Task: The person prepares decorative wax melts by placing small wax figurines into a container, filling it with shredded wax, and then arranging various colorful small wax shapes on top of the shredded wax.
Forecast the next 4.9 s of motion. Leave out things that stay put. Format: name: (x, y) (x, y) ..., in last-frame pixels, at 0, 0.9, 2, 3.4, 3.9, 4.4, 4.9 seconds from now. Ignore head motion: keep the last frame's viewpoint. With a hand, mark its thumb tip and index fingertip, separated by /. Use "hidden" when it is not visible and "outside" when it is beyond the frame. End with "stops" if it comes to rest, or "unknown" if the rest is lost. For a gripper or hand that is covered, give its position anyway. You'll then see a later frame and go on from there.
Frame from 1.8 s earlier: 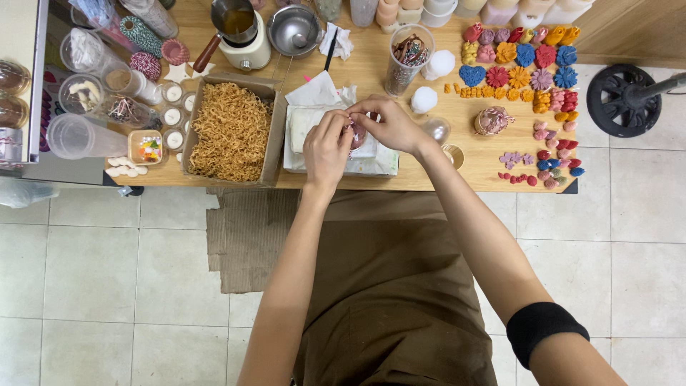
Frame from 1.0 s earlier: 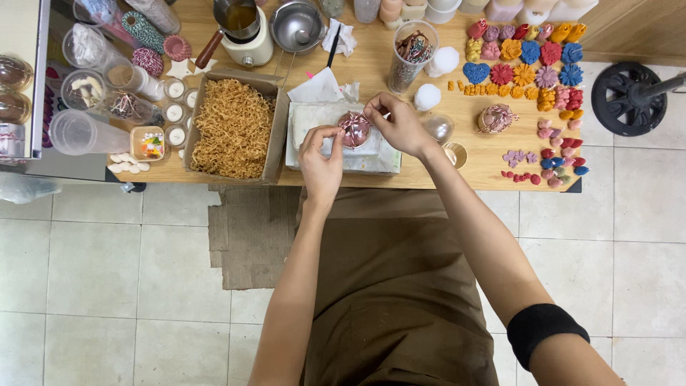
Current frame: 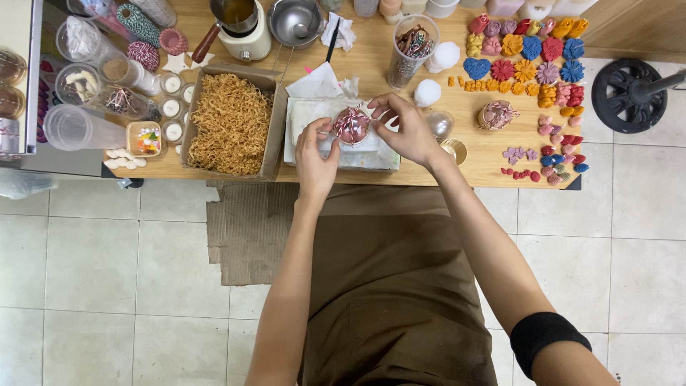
domed candle cup tied with twine: (352, 125) (356, 123) (357, 127) (518, 116) (514, 109) (510, 110) (507, 111)
domed candle cup tied with twine: (495, 116) (495, 116) (495, 116) (495, 116) (495, 116) (481, 109) (474, 114)
left hand: (337, 142)/(327, 122) (377, 152)/(363, 136) (347, 199)/(335, 179) (351, 204)/(340, 184) (358, 203)/(348, 183) (365, 200)/(356, 179) (366, 199)/(358, 178)
right hand: (375, 126)/(373, 107) (378, 113)/(382, 96) (373, 131)/(343, 117) (514, 136)/(531, 102) (498, 130)/(528, 85) (474, 126)/(484, 94) (500, 134)/(508, 89)

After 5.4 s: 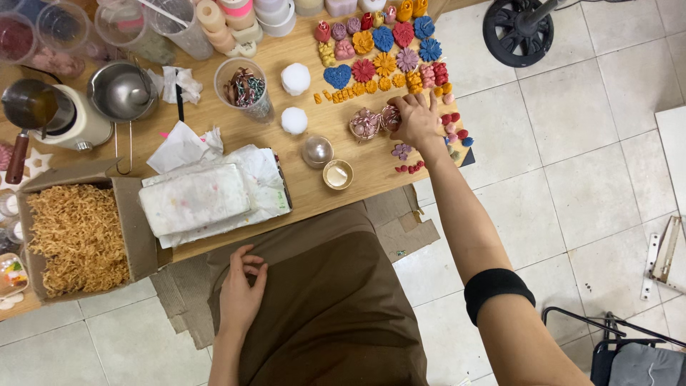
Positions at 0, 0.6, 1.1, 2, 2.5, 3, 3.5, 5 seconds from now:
domed candle cup tied with twine: (392, 118) (390, 120) (388, 122) (398, 132) stops
stack of brown paper cups: (338, 175) (338, 175) (338, 175) (335, 174) (278, 254) (237, 292) (203, 306) (351, 183)
single brown paper cup: hidden hidden hidden hidden hidden (270, 252) (185, 209) (199, 208)
left hand: (264, 268)/(251, 247) (264, 266)/(250, 245) (269, 266)/(255, 244) (269, 274)/(254, 252) (286, 283)/(255, 247) (251, 305)/(210, 285) (219, 317)/(168, 310) (287, 291)/(248, 259)
right hand: (394, 139)/(391, 102) (367, 145)/(362, 107) (393, 144)/(387, 104) (327, 192)/(337, 157) (282, 276)/(280, 262) (279, 260)/(275, 256) (190, 240)/(183, 235) (337, 194)/(367, 162)

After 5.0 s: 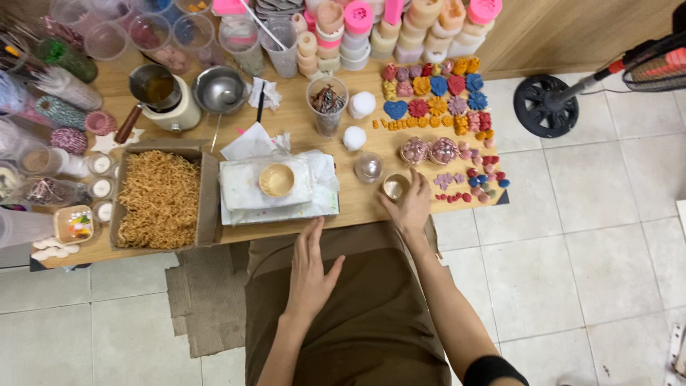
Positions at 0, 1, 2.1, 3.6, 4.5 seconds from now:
white cotton pad: (354, 137) (362, 135) (264, 178) (270, 177) (274, 178)
left hand: (341, 256)/(319, 218) (299, 265)/(279, 237) (274, 257)/(249, 231) (274, 248)/(250, 223) (278, 247)/(256, 222)
right hand: (382, 196)/(414, 170) (364, 137)/(372, 123) (266, 197)/(266, 178) (273, 195)/(274, 177) (286, 204)/(273, 186)

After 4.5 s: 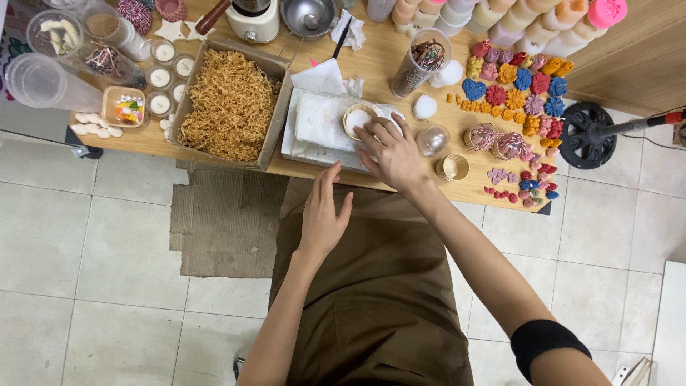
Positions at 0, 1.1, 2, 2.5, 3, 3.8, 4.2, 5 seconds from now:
clump of tan shredded paper: hidden hidden (219, 115) (206, 94) (215, 81) (206, 79) (257, 37) outside
left hand: (351, 194)/(338, 162) (245, 135)/(249, 115) (210, 118)/(209, 106) (212, 120)/(171, 76) (198, 92)/(190, 82) (196, 80)/(173, 65) (189, 100)/(188, 91) (229, 112)/(227, 97)
right hand: (361, 153)/(356, 130) (328, 185)/(323, 166) (239, 132)/(213, 95) (241, 92)/(237, 71) (253, 77)/(252, 84) (229, 90)/(223, 82) (256, 39)/(255, 43) outside

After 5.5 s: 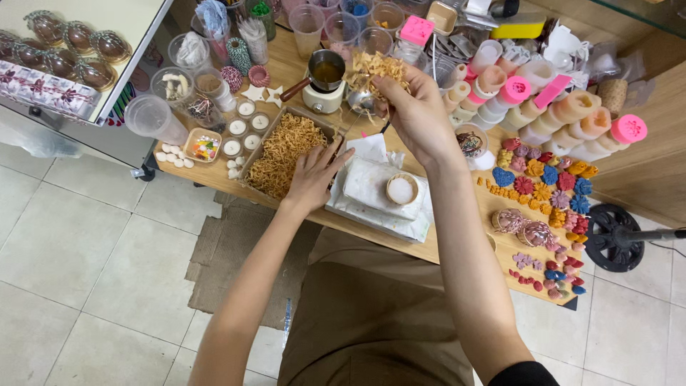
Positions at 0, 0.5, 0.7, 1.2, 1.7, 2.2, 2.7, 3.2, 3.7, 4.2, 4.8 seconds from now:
clump of tan shredded paper: (376, 73) (428, 89) (440, 105) (404, 176) (460, 243) (455, 259) (450, 276) (450, 268) hidden hidden (439, 267)
left hand: (323, 189)/(348, 154) (318, 161)/(318, 161) (292, 148)/(292, 147) (358, 166)/(385, 165) (448, 225)/(461, 205) (450, 240)/(473, 219) (444, 238)/(464, 210) (441, 240)/(449, 212) (437, 234)/(457, 219) (426, 230)/(450, 208) (426, 231)/(451, 211)
right hand: (377, 78)/(368, 70) (431, 93)/(422, 83) (443, 109)/(438, 101) (424, 174)/(413, 165) (445, 238)/(468, 221) (465, 256)/(461, 226) (471, 268)/(472, 227) (472, 251)/(477, 212) (460, 238)/(460, 200) (440, 246)/(431, 213) (454, 254)/(469, 210)

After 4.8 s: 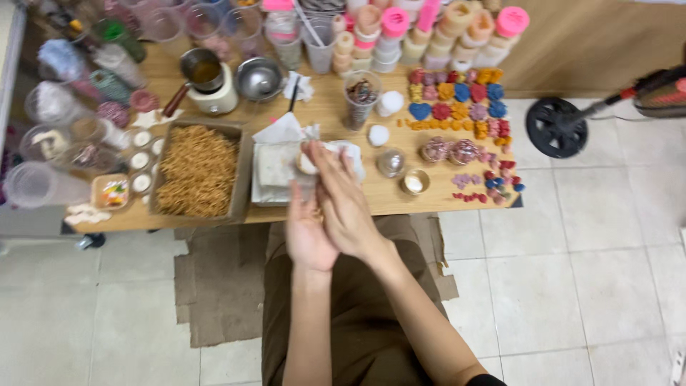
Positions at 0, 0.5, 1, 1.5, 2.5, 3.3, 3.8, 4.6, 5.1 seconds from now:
clump of tan shredded paper: (318, 213) hidden hidden hidden (311, 221) (321, 182) (326, 181) (321, 155) (308, 156)
left hand: (293, 185)/(322, 156) (288, 183)/(332, 158) (303, 187)/(330, 159) (301, 190)/(324, 162) (290, 186)/(327, 168) (318, 188)/(310, 179) (319, 185)/(314, 173) (304, 166)/(292, 151) (291, 178)/(280, 162)
right hand: (321, 196)/(313, 148) (303, 202)/(287, 166) (302, 202)/(285, 167) (299, 202)/(281, 173) (320, 229)/(312, 205) (336, 192)/(340, 166) (335, 185)/(331, 171) (331, 156)/(332, 151) (313, 157)/(319, 146)

